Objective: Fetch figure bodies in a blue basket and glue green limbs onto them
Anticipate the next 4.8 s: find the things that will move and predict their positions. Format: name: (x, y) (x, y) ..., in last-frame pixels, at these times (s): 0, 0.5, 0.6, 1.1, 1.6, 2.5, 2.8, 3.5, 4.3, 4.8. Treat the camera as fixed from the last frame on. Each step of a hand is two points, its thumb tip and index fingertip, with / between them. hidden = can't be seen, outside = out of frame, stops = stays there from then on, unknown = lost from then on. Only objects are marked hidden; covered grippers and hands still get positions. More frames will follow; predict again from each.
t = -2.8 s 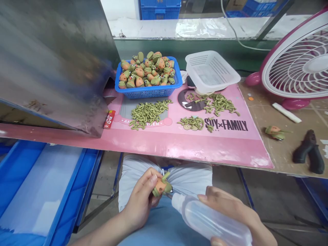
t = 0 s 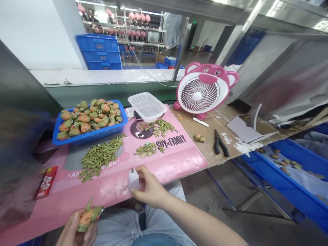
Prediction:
orange and green figure body: hidden hidden hidden (103, 245) (121, 240) (126, 241) (123, 240) outside (178, 166) (192, 139)
small green limb: hidden hidden hidden (149, 149) (121, 224) (128, 224) (130, 224) (133, 241) hidden hidden
right hand: (133, 192)/(133, 177) (162, 143)/(157, 143) (161, 143)/(158, 145) (153, 149)/(148, 151) (129, 223)/(122, 230) (135, 226)/(123, 233) (133, 221)/(126, 218) (133, 235)/(133, 245) (177, 173)/(178, 172) (143, 181)/(146, 163)

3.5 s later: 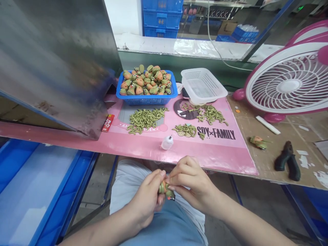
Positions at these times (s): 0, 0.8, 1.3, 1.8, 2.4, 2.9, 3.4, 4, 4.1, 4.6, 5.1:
translucent glue bottle: (167, 143) (167, 143) (167, 143) (172, 143) (177, 144) (211, 186) (210, 194) (208, 207) stops
orange and green figure body: (166, 189) (221, 154) (247, 136) stops
orange and green figure body: hidden hidden hidden hidden (154, 82) (157, 174) (160, 181) stops
left hand: (171, 170)/(165, 183) (183, 168)/(183, 166) (153, 84)/(155, 78) (158, 79)/(158, 75) (158, 90)/(157, 88) (156, 177)/(158, 173) (158, 186)/(160, 178) (156, 189)/(160, 178) stops
right hand: (169, 183)/(168, 188) (217, 159)/(215, 160) (176, 151)/(184, 137) unknown

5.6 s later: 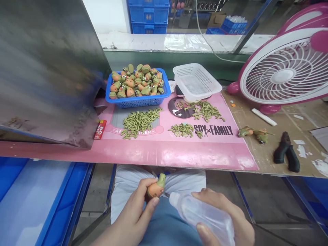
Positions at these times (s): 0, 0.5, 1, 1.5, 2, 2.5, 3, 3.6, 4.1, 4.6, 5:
translucent glue bottle: (202, 216) (157, 153) (149, 147) (149, 147) (149, 147) (149, 147) (149, 147) (149, 147) (160, 151) (198, 195) (194, 221)
orange and green figure body: (156, 188) (122, 166) (121, 171) (119, 177) (150, 198) (156, 199) (159, 198) (145, 184) (138, 187) (146, 187) (148, 189)
small green limb: hidden hidden hidden (158, 118) (163, 194) (164, 196) (164, 194) (156, 193) (152, 184) (149, 175) (151, 177)
left hand: (155, 196)/(157, 183) (125, 168)/(124, 163) unknown
right hand: (199, 221)/(195, 199) (155, 161)/(158, 150) (160, 130)/(157, 123) (160, 120)/(159, 122) (167, 194)/(168, 191) (166, 198)/(167, 193) (163, 196)/(168, 193) (153, 161)/(158, 139) (156, 157)/(157, 150) (192, 198)/(189, 174) (196, 230)/(186, 193)

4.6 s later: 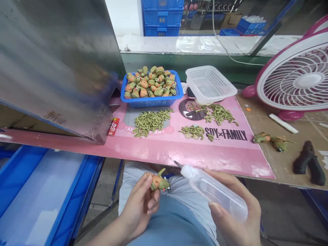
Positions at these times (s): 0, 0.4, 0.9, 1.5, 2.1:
translucent glue bottle: (215, 193) (212, 215) (207, 215) (206, 215) (209, 215)
right hand: (208, 195)/(204, 173) (214, 224)/(203, 190) (206, 221)/(198, 194) (207, 219)/(198, 194) (210, 217)/(202, 192)

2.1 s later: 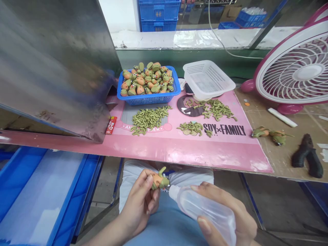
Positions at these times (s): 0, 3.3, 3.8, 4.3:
translucent glue bottle: (204, 210) (173, 141) stops
orange and green figure body: (159, 180) hidden hidden (145, 169)
small green limb: (162, 170) hidden hidden (155, 161)
small green limb: hidden hidden (191, 118) (198, 133)
right hand: (204, 212)/(196, 188) (181, 112)/(178, 106) (188, 118)/(189, 119) (200, 133)/(203, 133)

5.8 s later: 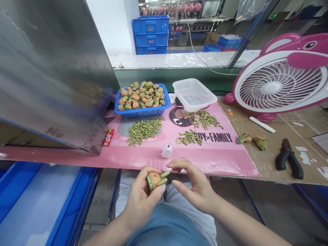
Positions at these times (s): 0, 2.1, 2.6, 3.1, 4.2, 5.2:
translucent glue bottle: (167, 151) hidden (173, 148) (202, 175) (203, 213) (199, 208)
orange and green figure body: (155, 180) (237, 141) stops
orange and green figure body: hidden hidden hidden (149, 181) (159, 187) (159, 187)

